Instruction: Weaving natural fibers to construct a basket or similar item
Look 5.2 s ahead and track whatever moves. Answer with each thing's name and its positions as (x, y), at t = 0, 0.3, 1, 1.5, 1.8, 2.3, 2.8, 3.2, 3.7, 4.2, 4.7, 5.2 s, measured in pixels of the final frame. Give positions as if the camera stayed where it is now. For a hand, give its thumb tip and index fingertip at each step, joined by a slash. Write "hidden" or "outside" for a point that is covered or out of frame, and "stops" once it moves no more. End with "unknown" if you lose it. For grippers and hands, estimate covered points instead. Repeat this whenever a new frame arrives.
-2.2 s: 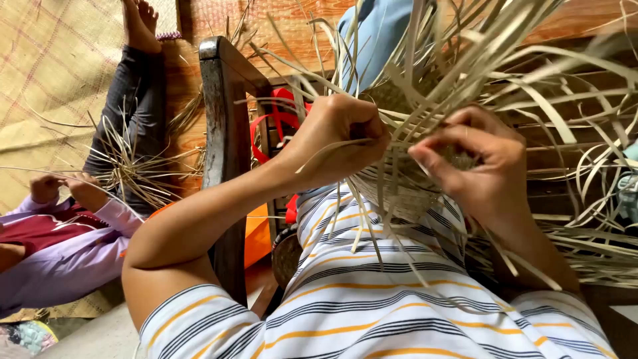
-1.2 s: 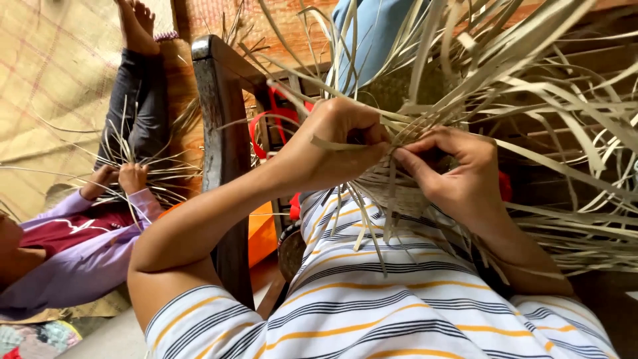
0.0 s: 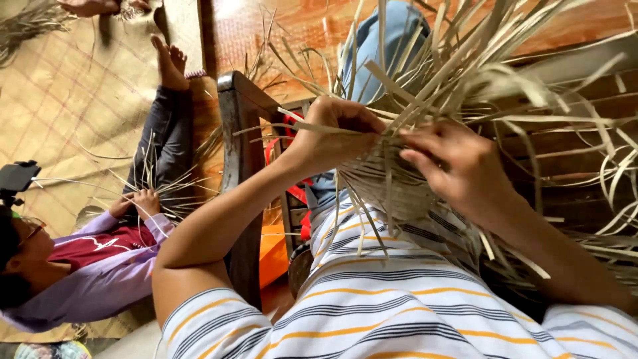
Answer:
partly woven straw basket: (399, 160) (388, 157) (386, 158) (401, 164) (405, 164) (402, 161) (401, 161) (395, 162) (397, 167) (401, 162) (406, 160) (409, 157)
left hand: (380, 139)/(387, 135) (374, 140)/(381, 133) (383, 153)/(386, 144) (391, 157)/(398, 141) (392, 156)/(395, 139) (391, 155)/(391, 150) (394, 147)/(402, 140) (391, 151)/(391, 134) (386, 156)/(371, 134) (395, 152)/(388, 139) (399, 149)/(394, 136) (398, 153)/(400, 135)
right hand: (406, 156)/(402, 136) (385, 138)/(383, 137) (382, 172)/(383, 151) (414, 145)/(398, 147) (402, 137)/(403, 125) (400, 147)/(409, 139) (398, 149)/(405, 145) (398, 168)/(386, 164) (410, 179)/(403, 163) (413, 149)/(414, 137) (449, 146)/(447, 150) (419, 150)/(419, 143)

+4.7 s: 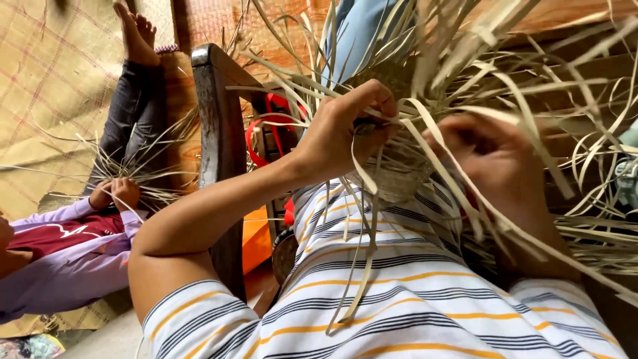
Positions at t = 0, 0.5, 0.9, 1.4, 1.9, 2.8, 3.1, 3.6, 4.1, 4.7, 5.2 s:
partly woven straw basket: (399, 142) (401, 138) (386, 140) (378, 140) (377, 135) (377, 131) (393, 149) (374, 160) (394, 134) (394, 137) (392, 140)
left hand: (391, 129)/(388, 115) (389, 134)/(393, 115) (385, 130)/(385, 104) (376, 128)/(370, 84) (369, 109)/(358, 76) unknown
right hand: (443, 127)/(440, 131) (412, 131)/(411, 124) (383, 157)/(386, 151) (514, 4)/outside (333, 237)/(330, 241) (341, 184)/(331, 182) (344, 207)/(334, 199) (342, 210)/(333, 207) (359, 189)/(347, 186) (466, 225)/(411, 183) (388, 136)/(397, 121)

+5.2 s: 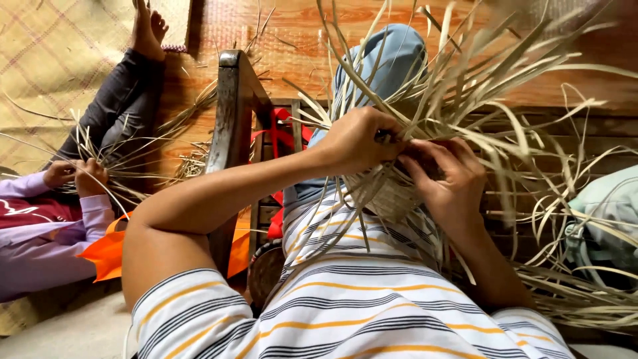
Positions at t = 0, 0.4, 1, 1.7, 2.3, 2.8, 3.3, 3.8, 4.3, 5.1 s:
partly woven straw basket: (401, 160) (404, 166) (401, 170) (395, 163) (395, 161) (396, 160) (396, 160) (400, 163) (419, 155) (402, 161)
left hand: (401, 148)/(398, 141) (404, 154)/(401, 150) (406, 158)/(405, 150) (391, 148)/(384, 139) (386, 138)/(386, 138) (399, 138)/(394, 144) (394, 136)/(388, 139) (384, 131)/(376, 136) (398, 134)/(388, 140) (391, 139)/(380, 144)
right hand: (400, 155)/(411, 142) (402, 158)/(422, 142) (406, 157)/(426, 155) (373, 124)/(376, 123) (381, 160)/(391, 163) (403, 147)/(400, 155) (402, 145)/(406, 142) (420, 154)/(431, 154) unknown

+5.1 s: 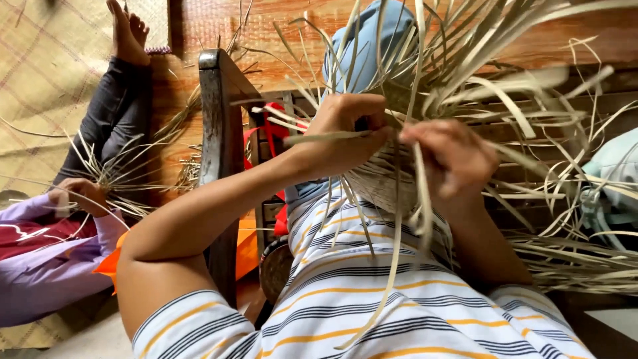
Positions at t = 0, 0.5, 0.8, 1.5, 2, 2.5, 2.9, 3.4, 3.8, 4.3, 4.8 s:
partly woven straw basket: (399, 155) (398, 148) (396, 155) (405, 152) (409, 153) (397, 154) (397, 158) (407, 156) (414, 156) (415, 156) (406, 156)
left hand: (386, 131)/(374, 138) (388, 134)/(380, 132) (398, 137)/(401, 127) (403, 134)/(411, 115) (397, 136)/(410, 109) (402, 132)/(401, 99) (393, 138)/(389, 112) (403, 142)/(408, 113) (404, 139)/(398, 113) (403, 148)/(405, 117) (401, 146)/(399, 114)
right hand: (413, 169)/(404, 134) (393, 153)/(395, 151) (398, 152)/(398, 148) (415, 119)/(423, 115) (412, 118)/(427, 112) (401, 147)/(390, 148) (409, 161)/(407, 145) (421, 136)/(421, 120) (422, 144)/(429, 129) (421, 139)/(430, 125) (407, 176)/(409, 157)

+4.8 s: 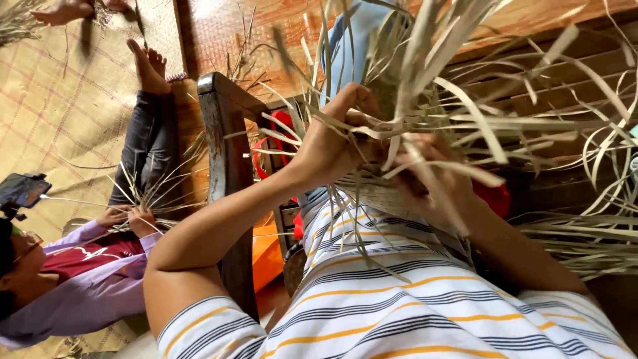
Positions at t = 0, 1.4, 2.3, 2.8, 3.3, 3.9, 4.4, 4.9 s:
partly woven straw basket: (391, 155) (378, 146) (385, 146) (367, 154) (367, 149) (373, 154) stops
left hand: (384, 146)/(375, 114) (364, 132)/(355, 124) (372, 128)/(356, 130) (361, 115)/(350, 124) (232, 50)/(168, 47) (349, 122)/(363, 118) (343, 127)/(363, 122) (351, 126)/(346, 137)
right hand: (397, 175)/(396, 154) (392, 134)/(382, 131) (365, 104)/(395, 54) (358, 120)/(371, 63) (379, 109)/(386, 77) (378, 110)/(388, 95) (404, 72)/(410, 67) (486, 65)/(627, 126)

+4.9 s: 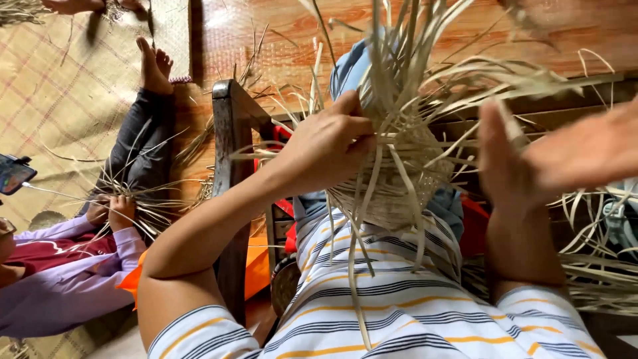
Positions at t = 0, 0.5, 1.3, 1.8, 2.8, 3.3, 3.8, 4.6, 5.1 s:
partly woven straw basket: (391, 168) (384, 174) (388, 169) (387, 171) (389, 170) (394, 167) (386, 169) (374, 170) (376, 174)
left hand: (374, 140)/(365, 150) (380, 169)/(359, 174) (365, 163)/(361, 158) (364, 154)/(360, 162) (369, 172)/(360, 172) (368, 166)/(349, 180) (362, 172)/(366, 170) (365, 169)/(352, 175) (379, 174)/(360, 181)
right hand: (502, 99)/(632, 160) (355, 202)/(392, 192) (378, 170)/(378, 168) (383, 159)/(382, 152) (387, 165)/(388, 161) (445, 166)/(449, 150) (391, 178)/(385, 158) (377, 186)/(371, 186) (389, 190)/(385, 183)

